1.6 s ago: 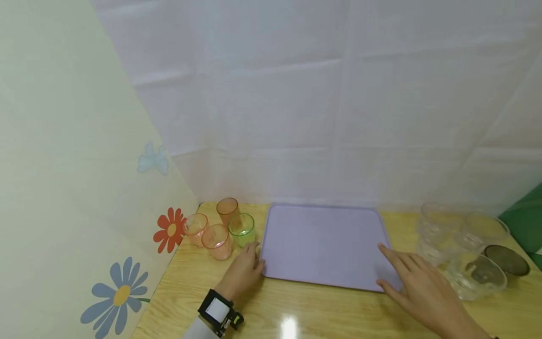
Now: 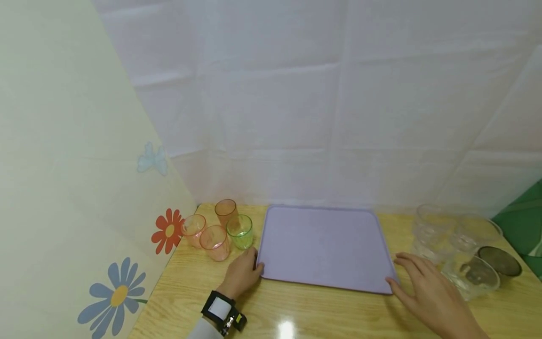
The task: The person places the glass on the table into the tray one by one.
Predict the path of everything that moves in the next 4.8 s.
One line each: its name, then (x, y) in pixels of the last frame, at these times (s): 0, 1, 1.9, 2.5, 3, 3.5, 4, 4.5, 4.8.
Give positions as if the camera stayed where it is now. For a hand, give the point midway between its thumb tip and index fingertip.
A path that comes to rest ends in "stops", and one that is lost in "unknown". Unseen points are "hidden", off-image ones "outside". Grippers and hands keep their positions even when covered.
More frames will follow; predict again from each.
right hand: (403, 272) (431, 273) (451, 272) (471, 277) (486, 279) (488, 282) (497, 279) (494, 277) (492, 275)

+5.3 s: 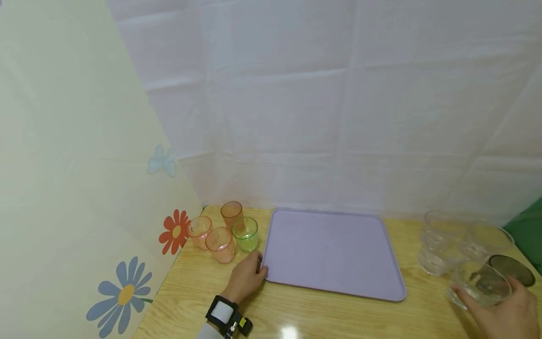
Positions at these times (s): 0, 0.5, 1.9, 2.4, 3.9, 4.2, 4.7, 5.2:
clear glass tumbler: (479, 285) (479, 286) (479, 286) (478, 286) (469, 285) (463, 283) (453, 279) (444, 275)
right hand: (501, 286) (498, 287) (492, 286) (493, 286) (482, 283) (475, 280) (467, 276) (456, 271)

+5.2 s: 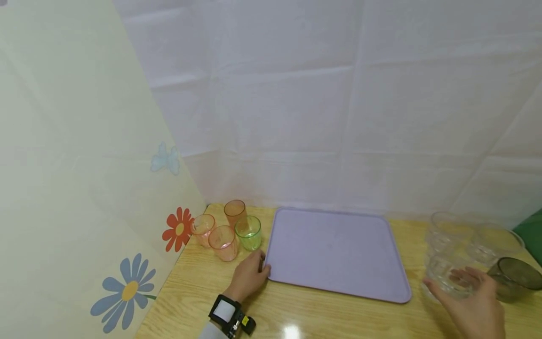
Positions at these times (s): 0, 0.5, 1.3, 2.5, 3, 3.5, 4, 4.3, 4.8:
clear glass tumbler: (451, 278) (445, 272) (431, 265) (421, 260) (415, 256) (412, 253) (410, 249) (408, 246) (406, 243)
right hand: (463, 274) (457, 268) (444, 261) (434, 256) (424, 252) (422, 249) (420, 245) (418, 242) (416, 240)

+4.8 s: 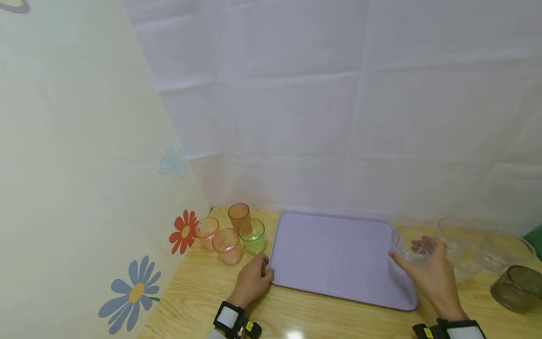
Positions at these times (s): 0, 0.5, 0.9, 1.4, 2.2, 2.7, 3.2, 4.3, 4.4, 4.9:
clear glass tumbler: (412, 249) (407, 247) (403, 245) (401, 243) (395, 238) (393, 234) (390, 232) (386, 230) stops
right hand: (421, 245) (417, 243) (414, 241) (411, 240) (407, 235) (404, 231) (402, 229) (398, 226) stops

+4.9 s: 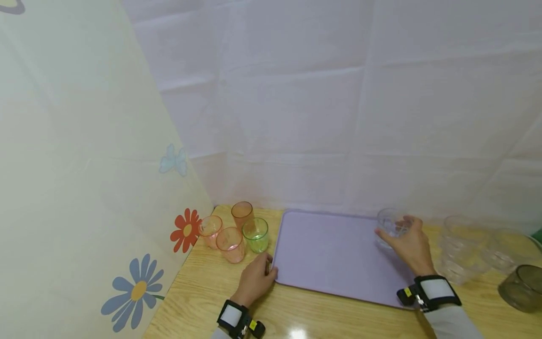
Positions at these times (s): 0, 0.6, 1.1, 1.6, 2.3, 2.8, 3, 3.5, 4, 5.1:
right hand: (405, 224) (402, 222) (402, 221) (403, 219) (403, 218) (403, 218) (404, 218) (407, 220) (412, 223) (424, 232)

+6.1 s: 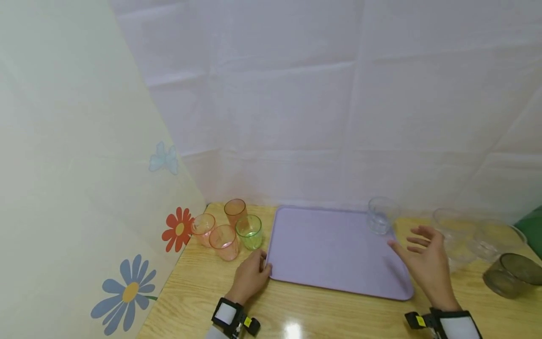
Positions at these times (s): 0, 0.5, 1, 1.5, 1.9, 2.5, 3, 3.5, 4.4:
right hand: (417, 235) (426, 241) (439, 241) (464, 241) (490, 242) (509, 249) (534, 252) (540, 255) (535, 266)

